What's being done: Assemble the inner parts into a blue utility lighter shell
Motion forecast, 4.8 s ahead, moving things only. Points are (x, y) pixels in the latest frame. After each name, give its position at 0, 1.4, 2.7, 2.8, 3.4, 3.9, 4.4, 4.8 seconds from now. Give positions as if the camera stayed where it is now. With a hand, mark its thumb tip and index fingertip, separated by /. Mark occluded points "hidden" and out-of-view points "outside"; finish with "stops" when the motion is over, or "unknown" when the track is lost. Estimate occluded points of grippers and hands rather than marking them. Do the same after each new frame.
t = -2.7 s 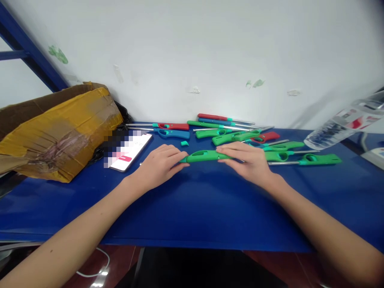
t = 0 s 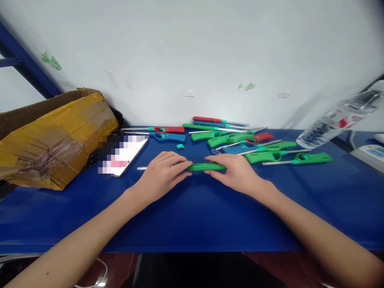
green utility lighter: (194, 167) (210, 157) (209, 158) stops
left hand: (190, 172)/(193, 165) (196, 191)/(198, 188) (200, 204)/(200, 200) (200, 203)/(200, 200) (200, 204)/(200, 200) (200, 203)/(200, 200) stops
right hand: (209, 170)/(205, 159) (215, 162)/(216, 173) (214, 165)/(215, 171) (213, 166)/(217, 173) (213, 165)/(215, 171) (214, 165)/(214, 171) (215, 166)/(210, 171) (217, 162)/(210, 170)

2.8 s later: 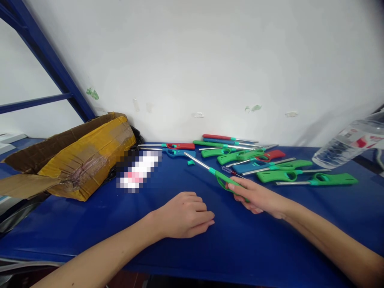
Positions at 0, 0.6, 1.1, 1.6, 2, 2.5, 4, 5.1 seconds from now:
green utility lighter: (220, 175) (220, 175) (219, 175) (218, 177) (218, 175) (210, 187) (211, 173) (216, 177)
left hand: (213, 223)/(212, 219) (213, 223)/(213, 220) (213, 223)/(213, 219) (213, 223)/(213, 218) (212, 220)/(212, 217) (212, 190)/(214, 184) (213, 195)/(213, 195) (217, 222)/(214, 227)
right hand: (225, 184)/(229, 191) (225, 183)/(227, 189) (226, 183)/(225, 189) (227, 184)/(222, 189) (229, 180)/(222, 188) (221, 198)/(214, 199) (223, 189)/(214, 188) (223, 188)/(222, 191)

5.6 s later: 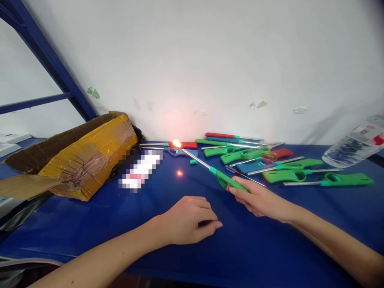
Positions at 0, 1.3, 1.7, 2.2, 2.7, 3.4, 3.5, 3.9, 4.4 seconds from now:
green utility lighter: (220, 174) (219, 176) (217, 178) (210, 194) (202, 184) (206, 188) (207, 188) (208, 188) (209, 191)
left hand: (221, 226)/(216, 231) (221, 227)/(216, 230) (217, 216)/(221, 217) (207, 195)/(213, 187) (198, 183)/(201, 182) (206, 197)/(207, 182) (205, 197)/(207, 183) (206, 190)/(210, 184) (211, 195)/(214, 183)
right hand: (226, 188)/(230, 194) (228, 189)/(226, 193) (229, 192)/(223, 182) (221, 204)/(211, 197) (237, 181)/(232, 176) (240, 182)/(239, 186) (240, 182)/(239, 185) (242, 176)/(242, 180) (238, 176)/(233, 176)

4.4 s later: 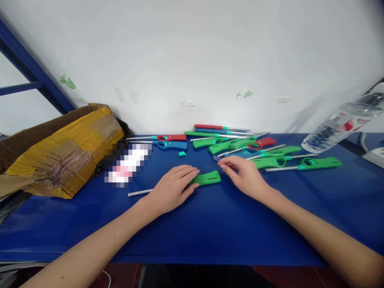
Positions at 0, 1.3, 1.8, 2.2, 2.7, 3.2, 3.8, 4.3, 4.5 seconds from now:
green utility lighter: (196, 181) (196, 178) (196, 177) (196, 177) (197, 174) (201, 173) stops
small screwdriver with purple-red handle: (218, 159) (218, 159) (218, 159) (226, 163) (232, 159) (233, 143) (230, 148) stops
left hand: (197, 185)/(201, 173) (192, 182)/(201, 173) (192, 181)/(201, 172) (192, 181)/(200, 172) (194, 180)/(200, 172) (202, 181)/(206, 167) stops
right hand: (223, 165)/(219, 165) (217, 175)/(210, 176) (223, 172)/(211, 170) (227, 165)/(222, 159) (228, 158)/(227, 161) (242, 117)/(235, 140) (239, 121)/(234, 149) stops

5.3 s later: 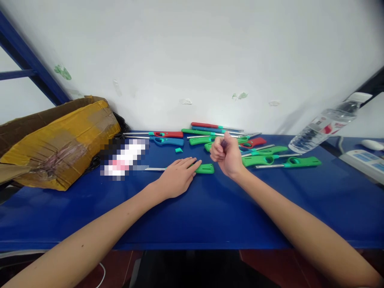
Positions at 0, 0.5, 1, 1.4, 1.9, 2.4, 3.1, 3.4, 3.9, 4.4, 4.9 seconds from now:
right hand: (226, 127)/(223, 153) (224, 124)/(218, 147) (221, 130)/(215, 134) (218, 134)/(217, 137) (220, 133)/(216, 138) (224, 128)/(218, 137) (224, 130)/(217, 140) (219, 136)/(221, 139) (225, 131)/(216, 142) (215, 136)/(210, 147) (228, 128)/(217, 142)

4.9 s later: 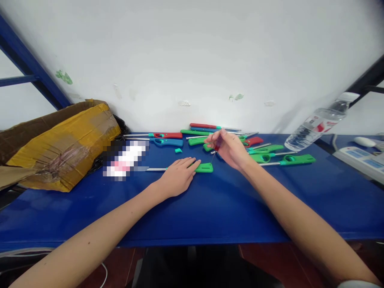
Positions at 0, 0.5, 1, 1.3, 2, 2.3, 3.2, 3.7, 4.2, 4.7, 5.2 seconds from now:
green utility lighter: (197, 169) (196, 169) (196, 168) (196, 168) (183, 168) (182, 168) (191, 162) stops
small screwdriver with purple-red handle: (216, 146) (215, 148) (215, 147) (215, 146) (219, 147) (217, 145) (223, 142) (223, 143) (222, 140) stops
left hand: (194, 172)/(201, 162) (194, 171)/(200, 162) (194, 171)/(201, 162) (195, 171)/(201, 162) (181, 176)/(191, 163) (176, 173)/(190, 164) (183, 166)/(191, 160) (185, 164)/(191, 161) stops
right hand: (224, 129)/(215, 141) (218, 138)/(211, 143) (217, 133)/(217, 138) (219, 133)/(213, 138) (218, 137)/(221, 137) (224, 128)/(214, 133) (227, 129)/(219, 135) (226, 131)/(221, 134) (225, 129)/(226, 133) (226, 129)/(219, 133) (223, 127)/(221, 133)

